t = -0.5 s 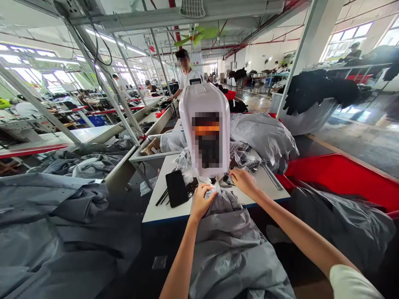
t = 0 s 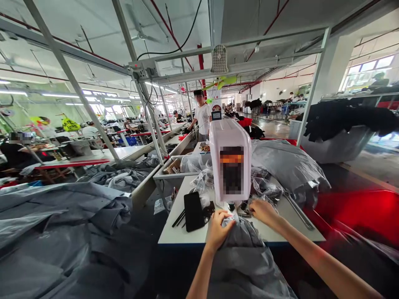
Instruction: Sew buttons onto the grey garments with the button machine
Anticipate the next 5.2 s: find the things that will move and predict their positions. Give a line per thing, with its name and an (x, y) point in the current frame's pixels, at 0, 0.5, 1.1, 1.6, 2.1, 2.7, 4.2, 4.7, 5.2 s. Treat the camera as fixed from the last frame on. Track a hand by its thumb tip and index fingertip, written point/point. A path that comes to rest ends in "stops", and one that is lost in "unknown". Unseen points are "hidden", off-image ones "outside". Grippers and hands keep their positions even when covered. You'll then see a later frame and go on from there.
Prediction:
grey garment: (244, 264) (243, 266) (245, 266) (246, 265) (246, 261) (246, 264) (256, 274) (251, 271) (244, 263)
right hand: (255, 212)/(252, 215) (256, 212)/(252, 214) (255, 212)/(252, 214) (256, 212)/(252, 214) (253, 210)/(252, 213) (255, 210)/(251, 212) (255, 212)/(251, 211) (238, 214)/(238, 215) (236, 212)/(237, 213)

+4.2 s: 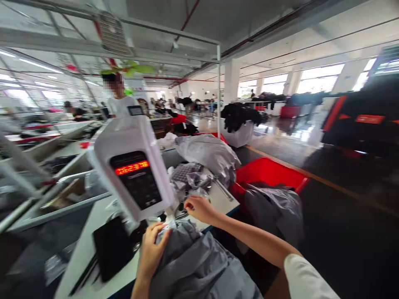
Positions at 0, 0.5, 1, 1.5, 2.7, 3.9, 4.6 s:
grey garment: (196, 267) (190, 271) (182, 268) (181, 271) (182, 268) outside outside
right hand: (189, 209)/(185, 210) (171, 220)/(172, 221) (168, 219)/(170, 220) (167, 219)/(171, 220) (167, 218)/(170, 221) (164, 223)/(168, 225) (166, 226)/(168, 228)

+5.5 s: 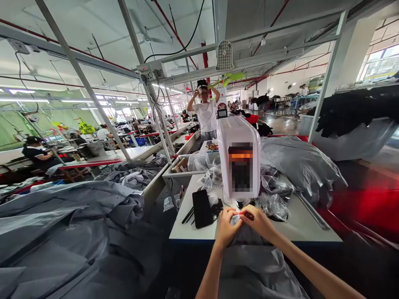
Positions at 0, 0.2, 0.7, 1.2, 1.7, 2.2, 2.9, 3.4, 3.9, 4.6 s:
grey garment: (257, 269) (261, 285) outside outside outside outside outside outside outside outside
left hand: (241, 219)/(240, 216) (241, 220)/(240, 216) (242, 221)/(240, 217) (242, 220)/(240, 215) (242, 220)/(240, 216) (242, 220)/(240, 216) (229, 211)/(227, 220) (237, 262)/(231, 267) (220, 272)/(224, 275) (220, 272)/(224, 275)
right hand: (240, 215)/(241, 217) (241, 216)/(240, 215) (246, 214)/(249, 219) (245, 214)/(250, 221) (246, 214)/(251, 222) (247, 214)/(251, 221) (253, 213)/(252, 216) (276, 260)/(278, 264) (300, 293)/outside outside/(299, 267)

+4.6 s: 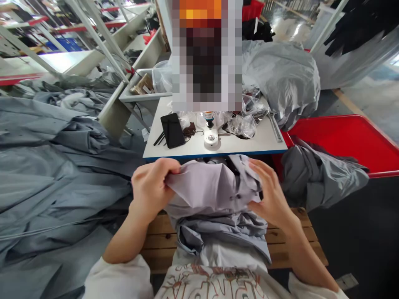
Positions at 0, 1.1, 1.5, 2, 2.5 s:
grey garment: (217, 208) (222, 231) (211, 220) (219, 201) (242, 206)
left hand: (174, 174)/(176, 175) (193, 181)/(204, 179) (183, 190)/(190, 191) (187, 190)/(204, 180) (193, 185)/(193, 193)
right hand: (248, 194)/(246, 165) (270, 207)/(259, 204) (257, 193)/(268, 161) (258, 208)/(247, 207) unknown

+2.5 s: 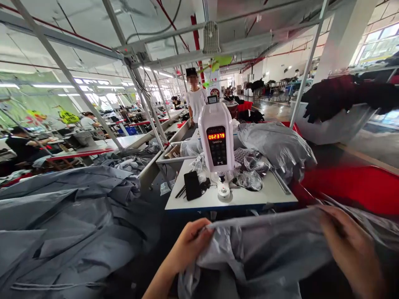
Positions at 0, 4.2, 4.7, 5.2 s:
grey garment: (256, 253) hidden hidden (231, 269)
small metal snap button: hidden (247, 164) (221, 185) (221, 189)

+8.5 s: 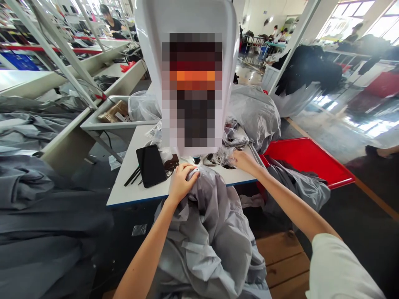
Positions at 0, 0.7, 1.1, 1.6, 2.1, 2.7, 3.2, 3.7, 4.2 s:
grey garment: (209, 237) (210, 240) (208, 241) (200, 241) stops
right hand: (234, 161)/(233, 162) (234, 154)/(234, 153) (205, 169)/(206, 167) (196, 168)/(197, 169) (201, 173)/(192, 173) (201, 173)/(193, 173) (219, 155)/(216, 155) (220, 160)/(219, 164) (214, 158)/(213, 156)

